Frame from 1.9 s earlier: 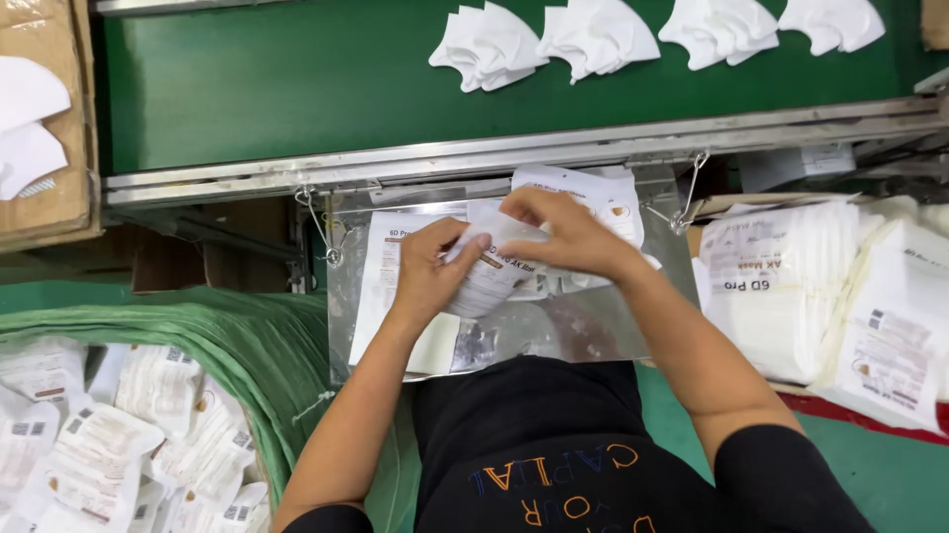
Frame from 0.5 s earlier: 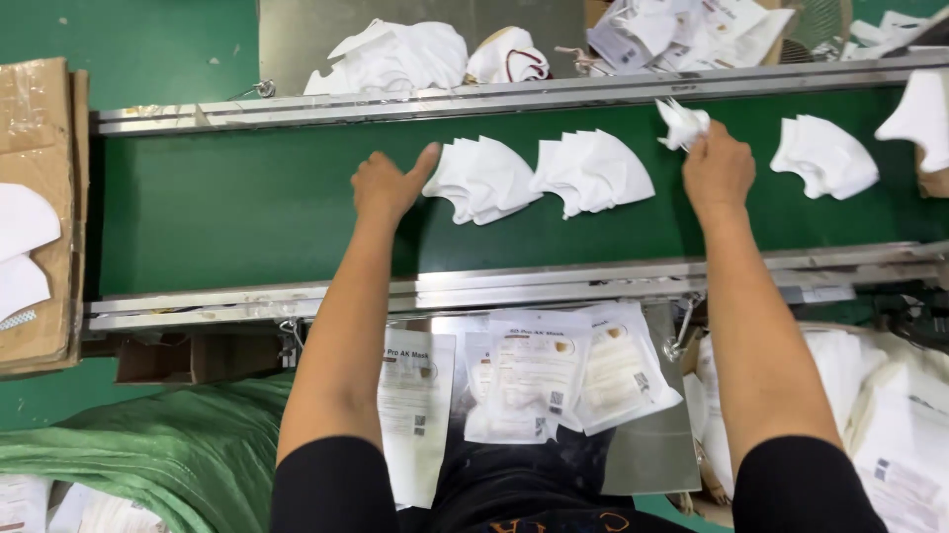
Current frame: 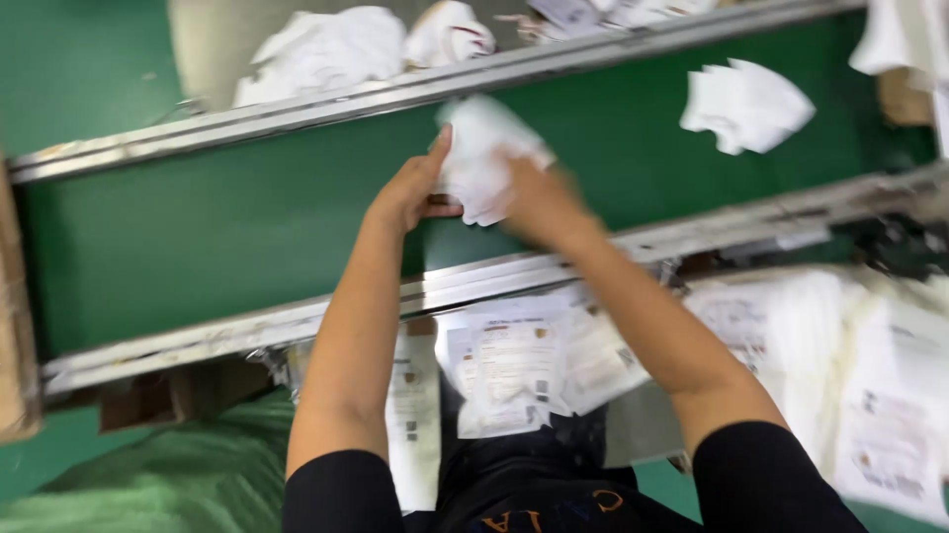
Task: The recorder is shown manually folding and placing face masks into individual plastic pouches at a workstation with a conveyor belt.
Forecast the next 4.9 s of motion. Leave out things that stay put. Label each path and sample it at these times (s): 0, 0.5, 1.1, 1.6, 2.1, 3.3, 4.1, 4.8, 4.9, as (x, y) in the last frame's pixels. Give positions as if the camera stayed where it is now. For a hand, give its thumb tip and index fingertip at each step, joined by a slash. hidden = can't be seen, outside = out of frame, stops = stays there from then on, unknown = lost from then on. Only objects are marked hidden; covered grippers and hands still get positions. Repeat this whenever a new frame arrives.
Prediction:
stack of white folded masks: (486, 163) (520, 188) (522, 198) (513, 216) (551, 183) (462, 235) (511, 301) (456, 413) (459, 404)
printed plastic mask pouch: (412, 407) (412, 407) (412, 407) (412, 407) (412, 407) (412, 407) (404, 439) (447, 472) (462, 451)
left hand: (450, 136)/(468, 170) (502, 179)/(488, 180) (521, 233)/(513, 149) (523, 224)/(508, 166) (442, 204)/(397, 163) (479, 260)/(458, 166) (383, 371)/(381, 362) (442, 415)/(421, 411) (455, 425)/(443, 416)
right hand: (487, 205)/(501, 152) (653, 124)/(663, 112) (507, 237)/(535, 117) (497, 230)/(511, 151) (547, 147)/(566, 146) (471, 251)/(480, 176) (528, 271)/(541, 209) (456, 382)/(446, 321) (467, 368)/(457, 316)

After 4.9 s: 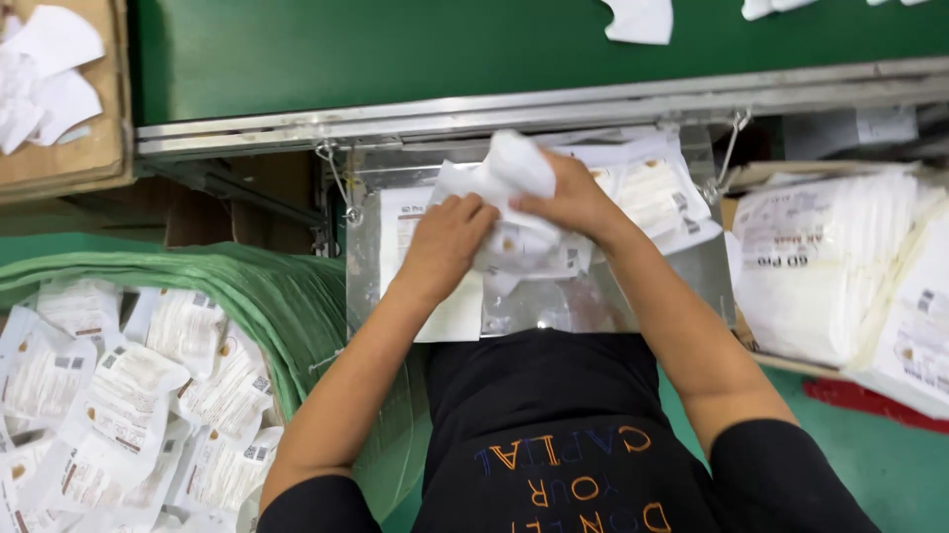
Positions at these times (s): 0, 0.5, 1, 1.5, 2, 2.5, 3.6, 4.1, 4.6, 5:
bunch of filled mask pouches: (652, 195) (652, 195) (652, 195) (652, 195) (652, 195) (652, 195) (647, 199) (268, 280) hidden hidden
stack of white folded masks: (516, 175) (566, 203) (509, 110) (528, 146) (529, 191) hidden hidden hidden hidden hidden
printed plastic mask pouch: (504, 240) (473, 196) (480, 182) (512, 206) (525, 229) (527, 229) (578, 182) (157, 383) hidden hidden
stack of white folded masks: (639, 18) (639, 18) (639, 18) (639, 18) (639, 18) (639, 18) (639, 18) (639, 18) (639, 18) (452, 84)
left hand: (497, 235)/(488, 223) (505, 221)/(502, 212) (543, 199)/(539, 188) (526, 187)/(492, 113) (529, 215)/(513, 184) (520, 198)/(519, 186) (551, 193)/(541, 188) (163, 439)/(147, 427) (111, 268)/(71, 243) (447, 76)/(414, 48)
right hand: (517, 197)/(516, 150) (558, 184)/(533, 141) (521, 135)/(523, 93) (559, 186)/(542, 140) (577, 227)/(562, 212) (563, 204)/(560, 204) (672, 210)/(681, 180) (358, 275)/(332, 234) (510, 105)/(523, 80) (565, 46)/(564, 30)

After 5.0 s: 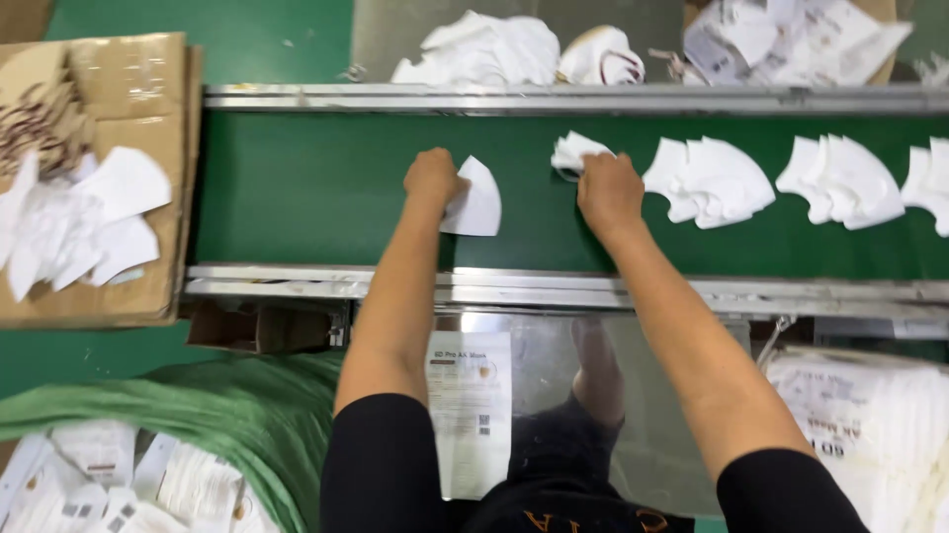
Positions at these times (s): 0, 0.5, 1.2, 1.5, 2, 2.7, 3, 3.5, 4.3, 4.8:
stack of white folded masks: (473, 198) (550, 196) (606, 197) (611, 194) (650, 186) (746, 227) (786, 231) (587, 356) (567, 343) (588, 331)
printed plastic mask pouch: (469, 412) (469, 412) (469, 412) (469, 412) (469, 412) (469, 412) (469, 412) (469, 412) (430, 399) (543, 383)
left hand: (468, 187)/(438, 159) (538, 182)/(536, 175) (603, 189)/(594, 175) (617, 187)/(604, 165) (642, 194)/(627, 150) (610, 218)/(589, 158) (528, 252)/(515, 227) (575, 403)/(589, 337) (511, 367)/(496, 328) (529, 388)/(538, 378)
right hand: (584, 173)/(583, 159) (635, 200)/(693, 153) (716, 169)/(722, 164) (706, 188)/(793, 135) (665, 231)/(694, 173) (724, 217)/(730, 194) (689, 233)/(714, 222) (585, 399)/(599, 350) (569, 386)/(567, 352) (595, 366)/(592, 342)

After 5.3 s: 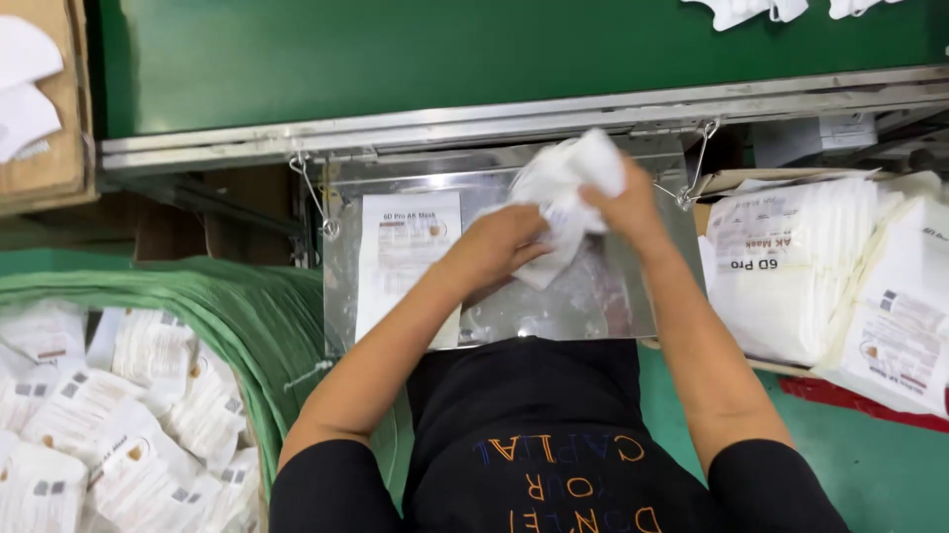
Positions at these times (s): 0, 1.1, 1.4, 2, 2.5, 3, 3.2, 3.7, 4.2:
stack of white folded masks: (575, 178) (580, 162) (566, 191) (581, 239) hidden hidden hidden hidden hidden
printed plastic mask pouch: (546, 234) (513, 211) (535, 242) (561, 269) (559, 295) (528, 257) (535, 251) (583, 256) (583, 256)
stack of white folded masks: (749, 10) (749, 10) (749, 10) (749, 10) (749, 10) (749, 10) (749, 10) (749, 10) outside
left hand: (539, 247)/(539, 231) (565, 229)/(560, 189) (547, 228)/(523, 180) (575, 265)/(558, 229) (563, 249)/(558, 242) (528, 209)/(521, 203) (517, 201)/(515, 203) (498, 109)/(495, 108) (520, 51)/(457, 25)
right hand: (571, 211)/(579, 182) (594, 214)/(572, 174) (599, 235)/(577, 198) (608, 270)/(593, 252) (583, 277)/(578, 276) (548, 248)/(549, 227) (574, 279)/(576, 276) (675, 243)/(687, 227) (708, 40)/outside

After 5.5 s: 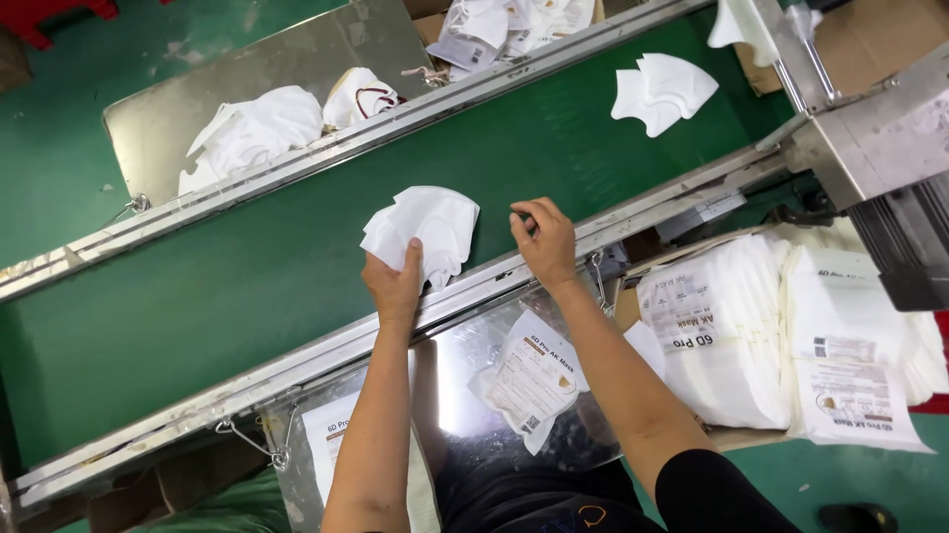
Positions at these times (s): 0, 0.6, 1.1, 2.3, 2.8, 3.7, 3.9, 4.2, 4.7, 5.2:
stack of white folded masks: (424, 232) (463, 227) (438, 230) (414, 240) (434, 250) (452, 436) (459, 440) (467, 402) (472, 346) (462, 353)
printed plastic mask pouch: (348, 444) (348, 444) (348, 444) (348, 444) (348, 444) (348, 444) (348, 444) (376, 458) (425, 394) (447, 395)
left hand: (415, 241)/(392, 232) (417, 236)/(389, 230) (419, 240)/(394, 232) (453, 269)/(409, 194) (452, 253)/(411, 201) (465, 427)/(444, 379) (449, 414)/(450, 377) (420, 389)/(392, 355) (418, 409)/(412, 401) (451, 425)/(432, 404)
right hand: (514, 218)/(515, 207) (521, 204)/(523, 197) (512, 212)/(513, 203) (412, 266)/(392, 167) (435, 238)/(438, 213) (473, 442)/(452, 380) (467, 448)/(456, 385) (485, 392)/(472, 347) (493, 331)/(482, 289) (468, 352)/(468, 318)

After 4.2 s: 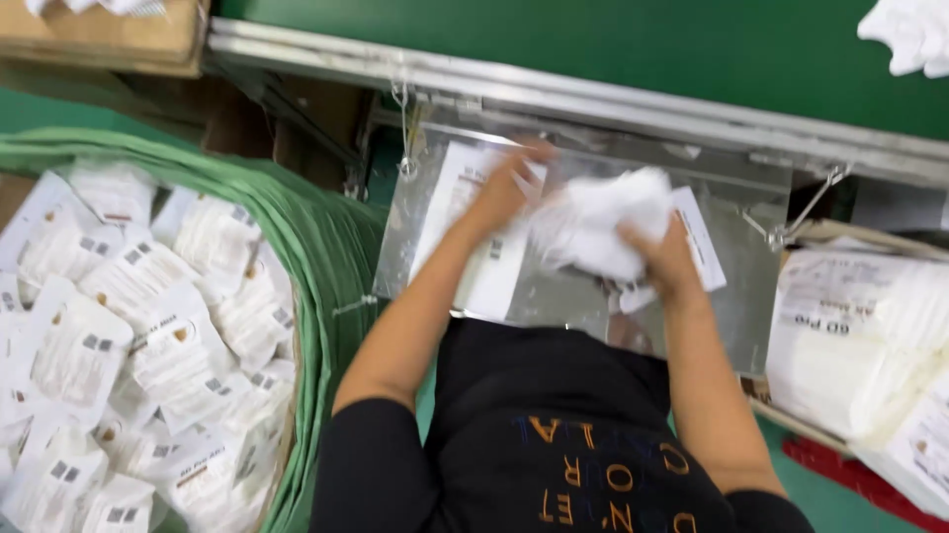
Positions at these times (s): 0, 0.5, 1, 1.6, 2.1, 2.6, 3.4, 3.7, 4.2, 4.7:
printed plastic mask pouch: (685, 249) (685, 249) (685, 249) (685, 249) (685, 249) (685, 249) (685, 249) (685, 249) (677, 222) (689, 215)
stack of white folded masks: (605, 222) (638, 181) (644, 170) (656, 155) (661, 140) (612, 193) hidden hidden hidden hidden
printed plastic mask pouch: (477, 230) (571, 194) (599, 202) (598, 225) (621, 169) (589, 232) (599, 234) (579, 247) (580, 187) (608, 202)
left hand: (557, 195)/(551, 153) (562, 199)/(566, 187) (590, 225)/(587, 197) (615, 231)/(622, 219) (638, 210)/(643, 197) (616, 216)/(601, 183) (605, 208)/(598, 206) (590, 216)/(586, 213) (557, 140)/(533, 127) (601, 200)/(599, 179)
right hand: (610, 234)/(618, 195) (653, 190)/(670, 147) (629, 186)/(646, 159) (653, 179)/(646, 141) (661, 191)/(654, 124) (638, 230)/(625, 202) (638, 228)/(633, 204) (582, 236)/(583, 225) (659, 264)/(703, 245) (709, 249)/(722, 239)

